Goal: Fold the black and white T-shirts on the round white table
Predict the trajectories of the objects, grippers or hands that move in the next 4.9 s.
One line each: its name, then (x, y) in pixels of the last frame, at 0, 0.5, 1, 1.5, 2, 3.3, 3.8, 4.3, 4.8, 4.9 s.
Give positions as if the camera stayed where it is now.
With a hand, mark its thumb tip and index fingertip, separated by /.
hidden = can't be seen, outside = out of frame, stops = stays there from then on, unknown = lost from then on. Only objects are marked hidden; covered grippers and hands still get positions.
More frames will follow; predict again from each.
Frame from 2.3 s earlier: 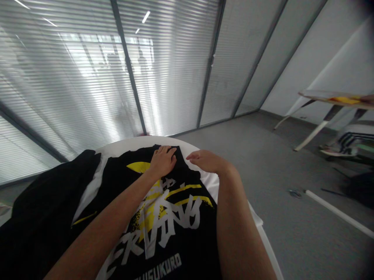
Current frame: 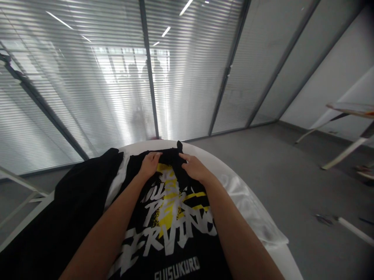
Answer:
black printed T-shirt: (168, 220) (168, 222) (165, 227) (137, 233) (139, 227) outside outside outside outside outside
left hand: (159, 152)/(163, 154) (162, 155)/(162, 156) (159, 153)/(161, 152) (134, 152)/(136, 151) (125, 160)/(127, 153) outside outside outside outside outside
right hand: (184, 164)/(177, 154) (170, 179)/(167, 164) (191, 209)/(188, 208) (137, 229)/(128, 217) outside/(114, 260) outside unknown

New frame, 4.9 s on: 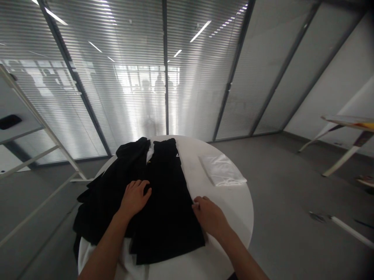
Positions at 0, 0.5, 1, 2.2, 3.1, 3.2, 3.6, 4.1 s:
black printed T-shirt: (167, 204) (166, 203) (169, 206) (174, 196) (173, 188) (173, 188) (172, 183) (172, 181)
left hand: (149, 188)/(150, 184) (149, 190)/(151, 182) (148, 192)/(154, 186) (163, 152)/(159, 150) (161, 153)/(159, 150) (161, 154)/(159, 150) (164, 149)/(161, 149) (165, 149)/(164, 148)
right hand: (195, 204)/(193, 202) (195, 227)/(191, 215) (205, 234)/(203, 237) (185, 159)/(183, 157) (179, 158)/(180, 155) (181, 156)/(181, 153) (182, 148)/(184, 146) (178, 147)/(179, 148)

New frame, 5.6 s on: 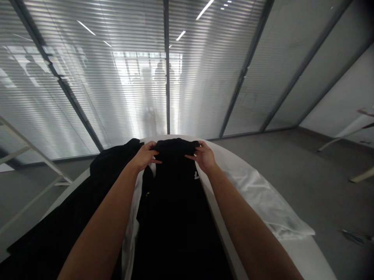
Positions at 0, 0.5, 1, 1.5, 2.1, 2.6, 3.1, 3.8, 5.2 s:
black printed T-shirt: (176, 215) (176, 215) (176, 219) (177, 225) (178, 228) (177, 228) (176, 228) (178, 228) (182, 221)
left hand: (161, 154)/(158, 149) (160, 155)/(164, 143) (161, 161)/(169, 148) (154, 174)/(168, 171) (167, 173)/(159, 173) (166, 168)/(160, 166) (164, 166)/(162, 169) (168, 159)/(165, 160) (178, 168)/(178, 157)
right hand: (195, 148)/(198, 145) (196, 149)/(194, 144) (201, 152)/(191, 146) (207, 165)/(202, 166) (185, 178)/(190, 174) (182, 170)/(188, 160) (182, 168)/(186, 161) (190, 160)/(192, 157) (191, 157)/(193, 150)

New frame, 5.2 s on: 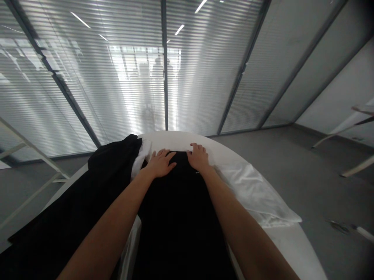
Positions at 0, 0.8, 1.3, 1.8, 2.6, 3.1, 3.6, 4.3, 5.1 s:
black printed T-shirt: (178, 213) (177, 212) (179, 213) (178, 211) (180, 204) (180, 201) (180, 198) (182, 202) (181, 205)
left hand: (175, 162)/(174, 153) (163, 152)/(158, 156) (165, 154)/(163, 152) (166, 151)/(165, 145) (160, 145)/(159, 135) (158, 143)/(158, 138) (159, 141)/(156, 138) (155, 153)/(158, 149) (169, 151)/(169, 150)
right hand: (188, 152)/(190, 146) (189, 156)/(193, 147) (194, 154)/(196, 151) (193, 156)/(194, 157) (193, 140)/(195, 139) (194, 137)/(196, 136) (196, 135)/(198, 134) (200, 146)/(200, 145) (193, 150)/(190, 149)

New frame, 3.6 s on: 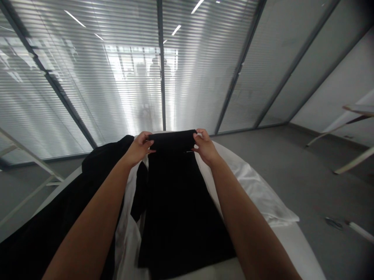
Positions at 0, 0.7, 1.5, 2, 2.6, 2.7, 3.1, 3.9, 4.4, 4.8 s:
black printed T-shirt: (178, 200) (180, 203) (179, 206) (178, 205) (179, 207) (179, 207) (178, 208) (178, 208) (180, 211) (181, 194)
left hand: (156, 142)/(153, 138) (153, 154)/(155, 150) (167, 152)/(167, 150) (173, 161)/(168, 152) (171, 161)/(169, 156) (171, 162)/(169, 157) (168, 158)/(164, 155) (164, 155)/(161, 158) (157, 163)/(158, 163) (160, 150)/(161, 150)
right hand: (194, 135)/(196, 134) (198, 147)/(198, 145) (191, 150)/(188, 150) (180, 156)/(181, 150) (194, 159)/(196, 152) (193, 161)/(196, 153) (194, 162)/(197, 154) (193, 162)/(195, 156) (192, 162)/(192, 154) (198, 154)/(199, 147)

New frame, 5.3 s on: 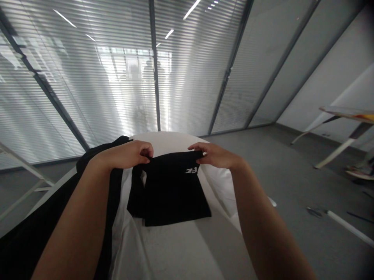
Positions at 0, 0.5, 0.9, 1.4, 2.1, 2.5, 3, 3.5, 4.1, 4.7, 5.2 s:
black printed T-shirt: (175, 191) (174, 185) (177, 196) (176, 208) (173, 204) (176, 203) (179, 205) (179, 206) (218, 175) (230, 181) (239, 185)
left hand: (149, 160)/(151, 160) (149, 149)/(153, 149) (146, 184)/(153, 184) (160, 229)/(162, 236) (168, 199)/(164, 182) (167, 198)/(165, 182) (166, 197)/(167, 183) (158, 186)/(158, 178) (157, 191)/(157, 184) stops
right hand: (198, 160)/(189, 151) (193, 153)/(190, 150) (203, 175)/(196, 173) (217, 206)/(204, 207) (180, 191)/(188, 176) (193, 188)/(195, 177) (199, 183)/(197, 182) (197, 184)/(194, 187) (241, 162)/(235, 156) unknown

